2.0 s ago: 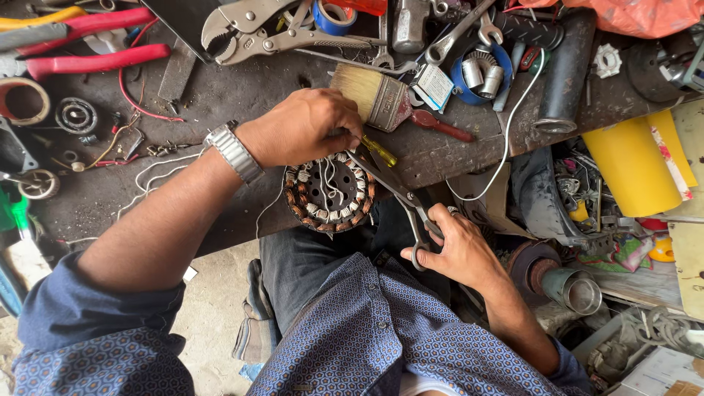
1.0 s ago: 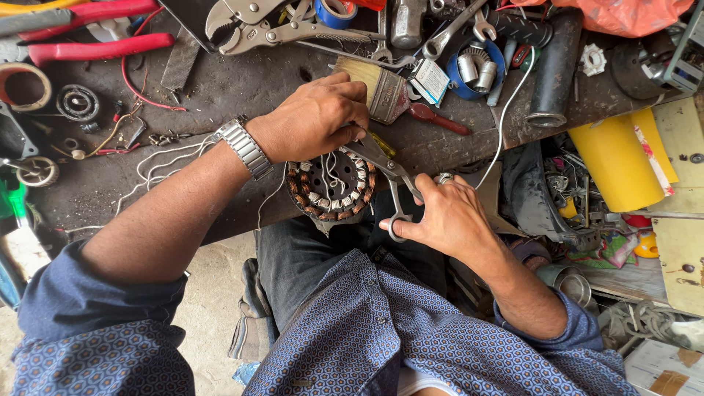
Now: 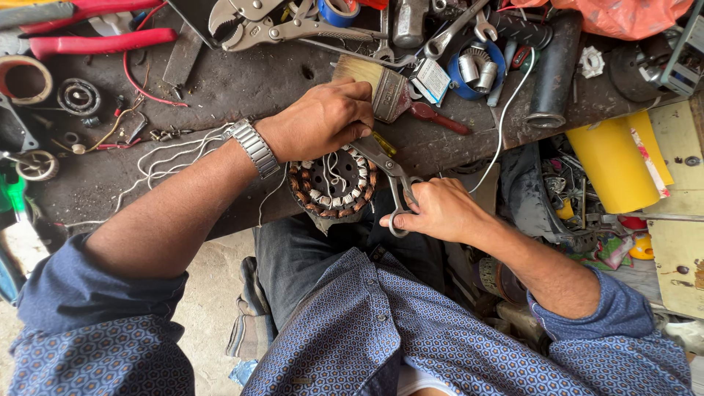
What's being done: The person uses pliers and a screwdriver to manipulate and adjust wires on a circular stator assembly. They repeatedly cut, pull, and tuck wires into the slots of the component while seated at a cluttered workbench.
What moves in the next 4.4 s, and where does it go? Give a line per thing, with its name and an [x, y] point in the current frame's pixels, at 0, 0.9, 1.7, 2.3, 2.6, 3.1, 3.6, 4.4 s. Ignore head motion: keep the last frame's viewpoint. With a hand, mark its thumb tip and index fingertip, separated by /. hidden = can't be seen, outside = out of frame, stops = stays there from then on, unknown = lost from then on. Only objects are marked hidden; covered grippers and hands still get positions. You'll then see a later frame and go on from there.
large metal scissors: [391, 168] [394, 173] [396, 174] [409, 189] [408, 187] [416, 199] [404, 187] [391, 159]
right hand: [386, 226]/[429, 213] [388, 234]/[437, 225] [391, 231]/[423, 232] [404, 254]/[437, 239] [397, 236]/[424, 237] [400, 254]/[437, 251] [395, 249]/[435, 236] [388, 220]/[437, 208]

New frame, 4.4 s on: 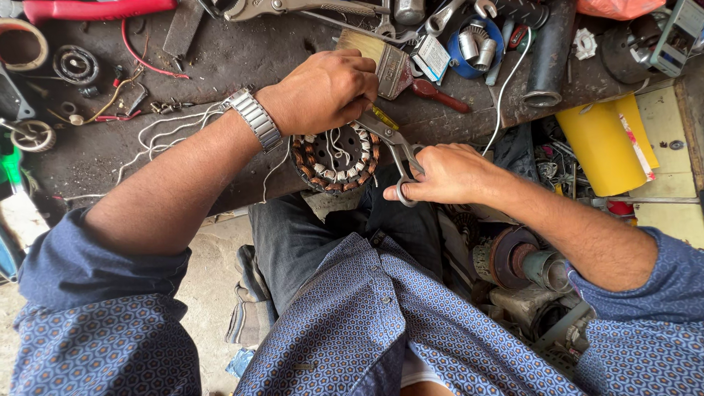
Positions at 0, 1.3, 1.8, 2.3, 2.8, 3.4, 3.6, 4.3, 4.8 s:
large metal scissors: [393, 137] [393, 142] [391, 139] [395, 145] [406, 154] [396, 148] stops
right hand: [391, 199]/[438, 188] [388, 203]/[440, 201] [385, 202]/[439, 196] [393, 210]/[437, 204] [406, 221]/[441, 207] [384, 215]/[435, 206] [382, 214]/[433, 208] [384, 200]/[427, 208] [391, 209]/[428, 212]

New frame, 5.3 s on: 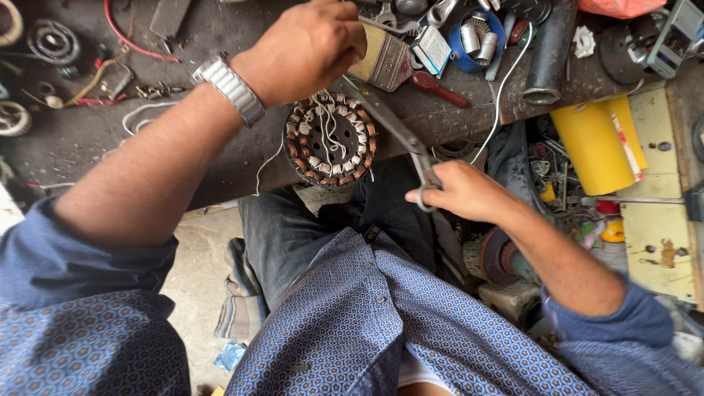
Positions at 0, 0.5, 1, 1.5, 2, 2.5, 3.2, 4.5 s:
large metal scissors: [414, 144] [464, 160] [457, 136] [443, 81] [436, 62] [433, 76] stops
paintbrush with red handle: [392, 63] [392, 63] [392, 63] [379, 36] [368, 26] stops
left hand: [353, 58]/[353, 52] [355, 88]/[358, 82] [354, 79]/[358, 75] [355, 86]/[354, 78] [353, 75]/[347, 70] [350, 58]/[349, 53] [353, 83]/[349, 81] [356, 88]/[353, 82]
right hand: [413, 199]/[438, 202] [449, 213]/[461, 220] [465, 188]/[476, 175] [477, 109]/[477, 99] [468, 62]/[481, 58] [483, 73]/[489, 71] [483, 78]/[480, 81] [482, 76]/[478, 80]

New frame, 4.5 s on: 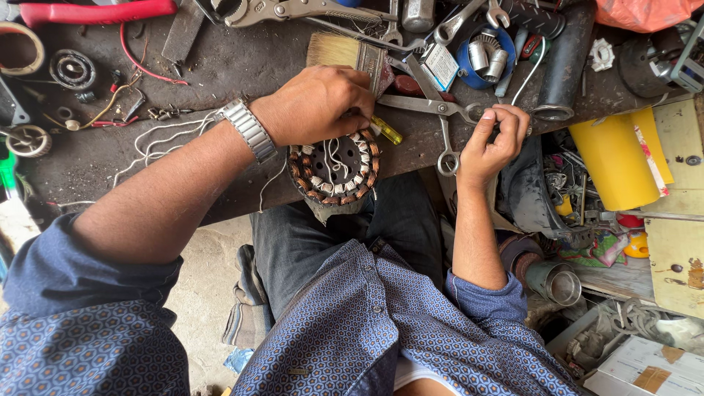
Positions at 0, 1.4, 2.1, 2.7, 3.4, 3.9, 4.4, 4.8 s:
large metal scissors: [441, 108] [436, 122] [444, 155] [407, 185] [420, 173] [395, 151] [398, 154] [392, 149]
left hand: [364, 124]/[361, 118] [355, 114]/[356, 103] [347, 137]/[358, 120] [349, 113]/[353, 110] [360, 112]/[359, 107] [364, 116]/[370, 107] [365, 110]/[370, 102] [365, 114]/[378, 104]
right hand: [491, 111]/[487, 113] [439, 176]/[474, 133] [433, 198]/[441, 207] [396, 239]/[415, 235] [414, 237]/[449, 211] [391, 215]/[439, 199] [395, 214]/[446, 212] [384, 212]/[440, 210]

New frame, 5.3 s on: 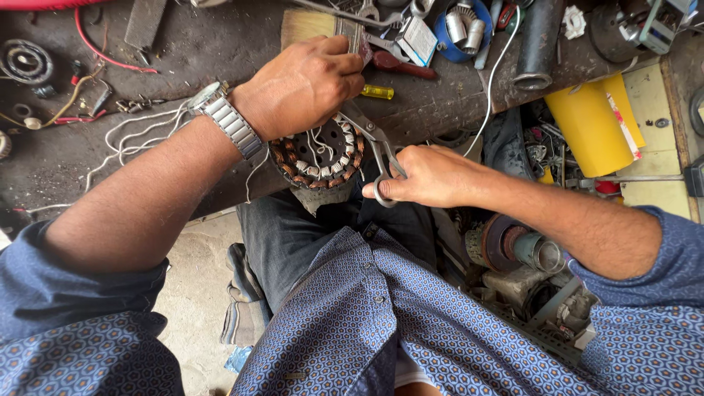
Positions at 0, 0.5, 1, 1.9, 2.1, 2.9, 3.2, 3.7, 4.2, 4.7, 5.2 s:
large metal scissors: [373, 132] [378, 138] [375, 130] [381, 137] [370, 127] [374, 132] [436, 134] [459, 41] [441, 50] stops
yellow-handled screwdriver: [375, 91] [375, 91] [375, 91] [375, 91] [375, 91] [375, 91] [375, 91] [375, 91] [358, 69] [382, 98] [360, 99]
left hand: [343, 97]/[353, 85] [348, 93]/[357, 82] [346, 95]/[358, 83] [346, 93]/[355, 81] [349, 93]/[358, 81] [335, 37]/[332, 31] [328, 76]/[337, 73] [330, 88]/[328, 83] [335, 96]/[337, 88] [338, 87]/[335, 80] [345, 87]/[338, 79]
right hand: [369, 195]/[415, 195] [373, 202]/[412, 205] [373, 196]/[422, 197] [382, 202]/[427, 201] [364, 191]/[405, 196] [375, 202]/[405, 195] [432, 189]/[457, 192] [468, 95]/[488, 72] [369, 96]/[370, 78] [389, 121]/[395, 111] [362, 118]/[369, 103]

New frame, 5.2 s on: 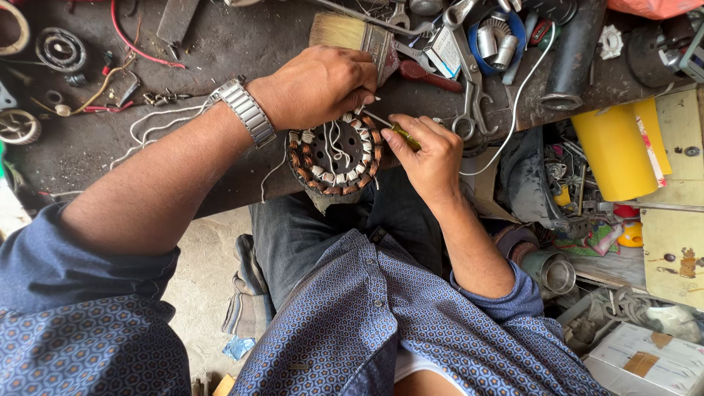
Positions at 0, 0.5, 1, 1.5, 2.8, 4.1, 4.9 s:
yellow-handled screwdriver: [398, 131] [398, 130] [398, 129] [399, 132] [381, 119] [374, 105] [426, 83]
left hand: [371, 100]/[365, 91] [372, 100]/[367, 89] [372, 100]/[367, 92] [373, 100]/[370, 91] [373, 95]/[369, 84] [353, 102]/[352, 91] [364, 102]/[357, 94]
right hand: [385, 131]/[393, 117] [385, 130]/[393, 113] [386, 130]/[394, 113] [385, 128]/[394, 111] [382, 116]/[390, 122] [371, 99]/[392, 128] [437, 79]/[408, 87]

